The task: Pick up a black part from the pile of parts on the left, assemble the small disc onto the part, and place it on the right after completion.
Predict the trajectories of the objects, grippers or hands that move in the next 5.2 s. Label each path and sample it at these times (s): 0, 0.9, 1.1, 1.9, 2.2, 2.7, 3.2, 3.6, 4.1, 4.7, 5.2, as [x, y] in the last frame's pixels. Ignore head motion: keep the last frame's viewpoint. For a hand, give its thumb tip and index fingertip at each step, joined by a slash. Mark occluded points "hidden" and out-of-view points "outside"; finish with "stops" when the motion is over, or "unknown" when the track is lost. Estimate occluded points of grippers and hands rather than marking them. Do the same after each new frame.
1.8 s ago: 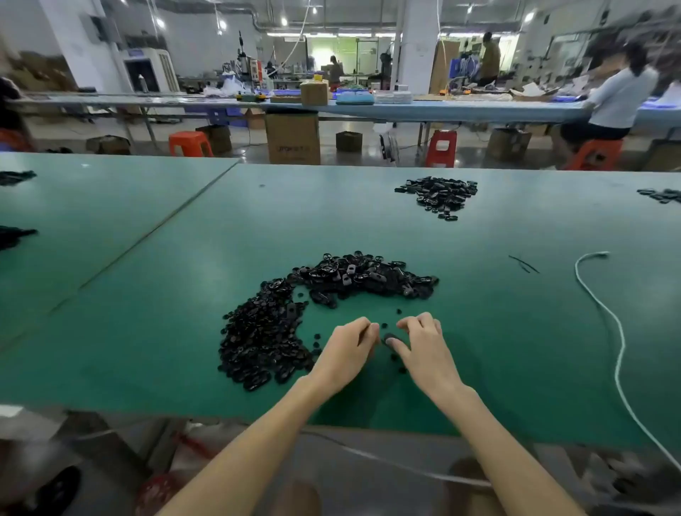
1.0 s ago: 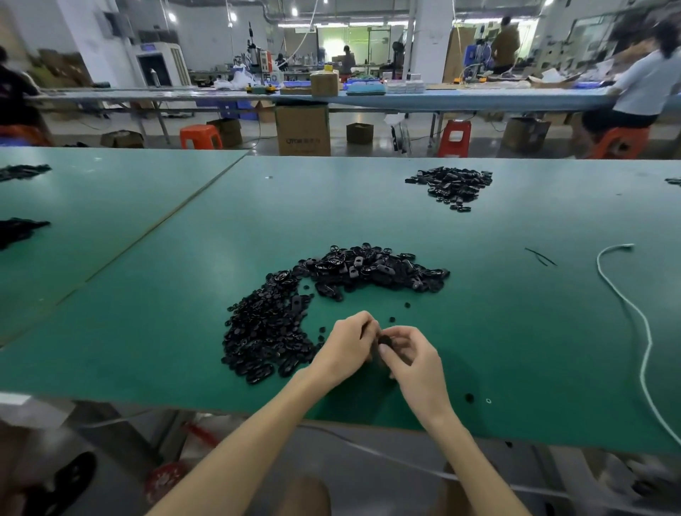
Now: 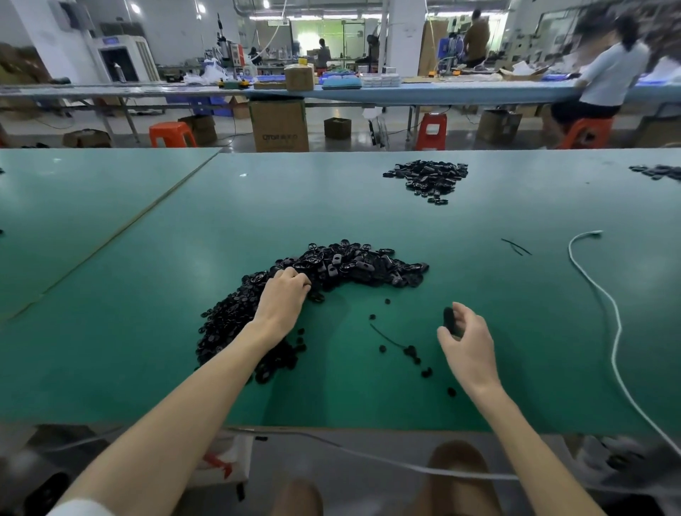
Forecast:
black oval plastic part: hidden [360, 326] [366, 329] [368, 328] [375, 324] [373, 322] [377, 323] [375, 325] [379, 330] [372, 326] [370, 328]
left hand: [306, 282]/[306, 280] [318, 324]/[325, 319] [300, 322]/[305, 314] [351, 313]/[352, 310] [352, 315]/[353, 310] [361, 322]/[359, 317] [363, 330]/[358, 319] [365, 325]/[363, 317] [370, 330]/[370, 326] [366, 328]/[361, 324] [367, 330]/[359, 321]
right hand: [442, 328]/[455, 304] [370, 337]/[366, 331] [377, 338]/[373, 329] [379, 337]/[375, 328] [383, 333]/[382, 324] [380, 334]/[382, 328] [374, 335]/[382, 334] [370, 336]/[380, 339] [366, 338]/[377, 343] [383, 331]/[371, 330] [384, 334]/[378, 329]

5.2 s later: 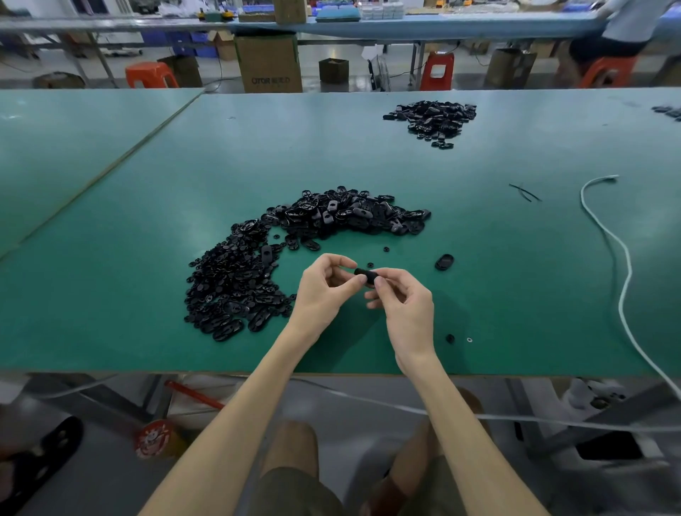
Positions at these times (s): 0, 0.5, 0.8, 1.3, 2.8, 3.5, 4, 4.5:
black oval plastic part: [366, 277] [371, 277] [369, 275] [353, 270] [365, 282] [373, 281] [419, 259] [478, 272]
left hand: [363, 278]/[354, 269] [371, 281]/[368, 280] [368, 280]/[367, 278] [350, 265]/[351, 266] [362, 287]/[372, 278] [370, 285]/[373, 273] [409, 265]/[417, 253] [427, 262]/[439, 254]
right hand: [380, 282]/[374, 277] [389, 281]/[381, 280] [378, 278]/[377, 281] [365, 288]/[358, 280] [378, 280]/[374, 284] [384, 276]/[379, 283] [376, 294]/[371, 295] [375, 300]/[370, 303]

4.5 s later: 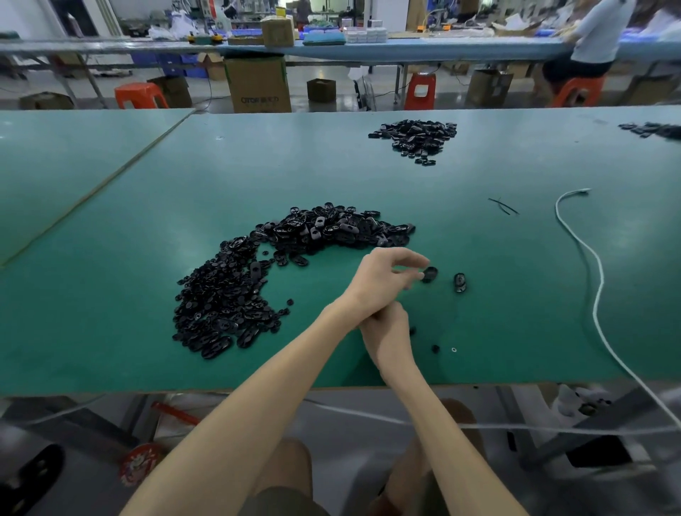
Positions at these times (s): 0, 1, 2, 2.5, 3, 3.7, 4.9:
black oval plastic part: hidden hidden [337, 301] [342, 298] [348, 291] stops
left hand: [411, 275]/[422, 268] [264, 261]/[264, 254] [296, 295]/[293, 295] [319, 297]/[314, 298] [331, 284]/[340, 281] [326, 280]/[333, 277] [338, 287]/[343, 276]
right hand: [362, 313]/[357, 317] [360, 299]/[351, 298] [343, 299]/[348, 301] [350, 296]/[353, 299] [358, 292]/[362, 296] [355, 299]/[360, 299] [360, 291]/[359, 296]

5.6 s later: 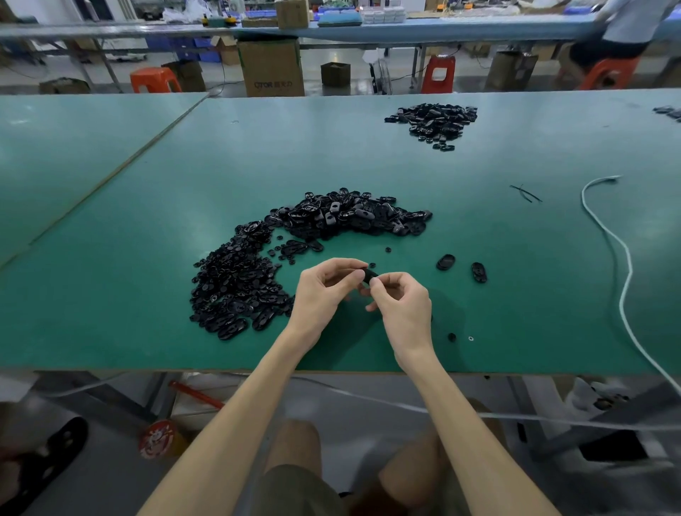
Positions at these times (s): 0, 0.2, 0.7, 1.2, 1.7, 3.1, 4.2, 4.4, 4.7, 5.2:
black oval plastic part: [368, 276] [368, 275] [372, 278] [375, 280] [375, 281] [356, 283] [468, 281] [477, 286] stops
left hand: [362, 274]/[363, 268] [363, 274]/[364, 268] [366, 278]/[366, 271] [362, 277]/[369, 271] [369, 284]/[374, 278] [357, 288]/[366, 281] [445, 270]/[461, 266] [440, 267]/[458, 257] [385, 253]/[403, 246] [274, 261]/[289, 244]
right hand: [374, 281]/[375, 286] [376, 278]/[376, 284] [380, 278]/[380, 283] [372, 280]/[388, 281] [379, 281]/[384, 278] [368, 286]/[369, 282] [398, 287]/[378, 281] [393, 288]/[378, 278] [371, 295]/[366, 297] [367, 290]/[364, 286]

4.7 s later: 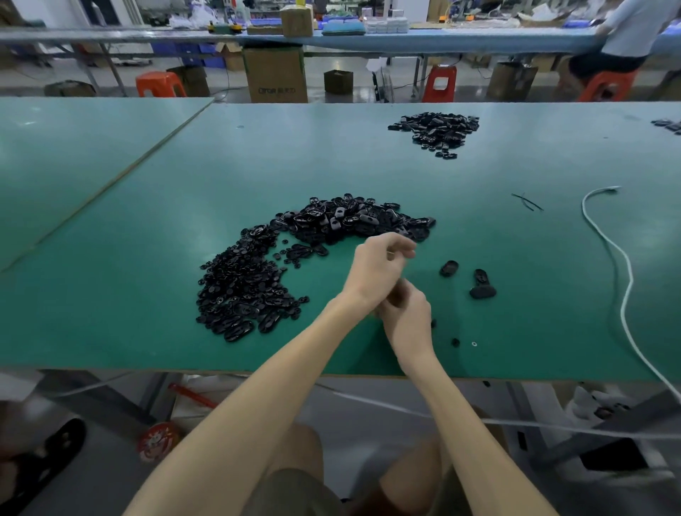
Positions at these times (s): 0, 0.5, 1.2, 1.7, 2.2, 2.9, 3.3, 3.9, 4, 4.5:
left hand: [392, 258]/[410, 252] [282, 264]/[297, 248] [358, 294]/[359, 291] [362, 285]/[367, 278] [365, 289]/[368, 280] [361, 288]/[358, 283] [355, 281]/[351, 279] [361, 283]/[359, 278] stops
right hand: [378, 299]/[374, 301] [375, 294]/[371, 290] [372, 288]/[369, 285] [383, 283]/[380, 287] [383, 286]/[382, 284] [383, 288]/[379, 283] [383, 289]/[375, 279] [379, 289]/[374, 281] [378, 289]/[372, 285] [364, 292]/[365, 285]

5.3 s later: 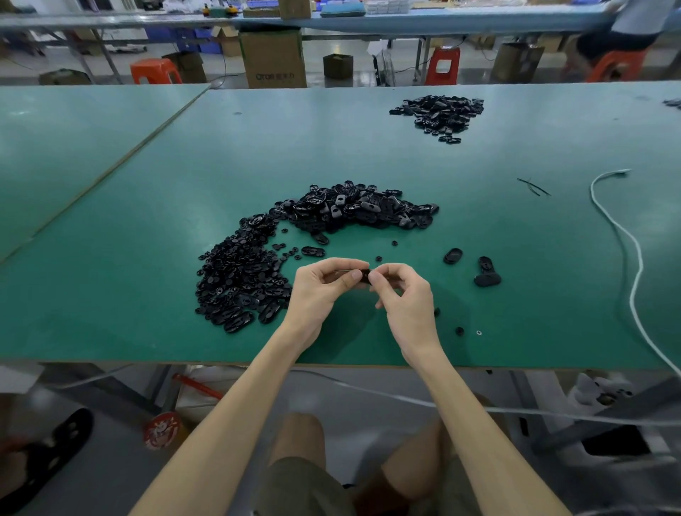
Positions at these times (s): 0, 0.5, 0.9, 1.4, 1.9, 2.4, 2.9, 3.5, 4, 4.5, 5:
black oval plastic part: [365, 277] [366, 273] [369, 272] [372, 273] [371, 274] [368, 280] [364, 280] [368, 280] [376, 255] [485, 272] [492, 296]
left hand: [361, 276]/[364, 267] [361, 275]/[363, 261] [364, 274]/[366, 258] [366, 274]/[366, 260] [366, 277]/[367, 264] [374, 286]/[369, 278] [363, 287]/[365, 276] [368, 287]/[369, 276] [373, 263]/[377, 252] [463, 272]/[479, 266] [396, 246]/[420, 237]
right hand: [373, 274]/[373, 275] [375, 274]/[376, 277] [374, 272]/[377, 278] [380, 270]/[381, 271] [377, 272]/[383, 268] [373, 276]/[379, 271] [373, 277]/[375, 269] [377, 276]/[379, 269] [394, 276]/[384, 265] unknown

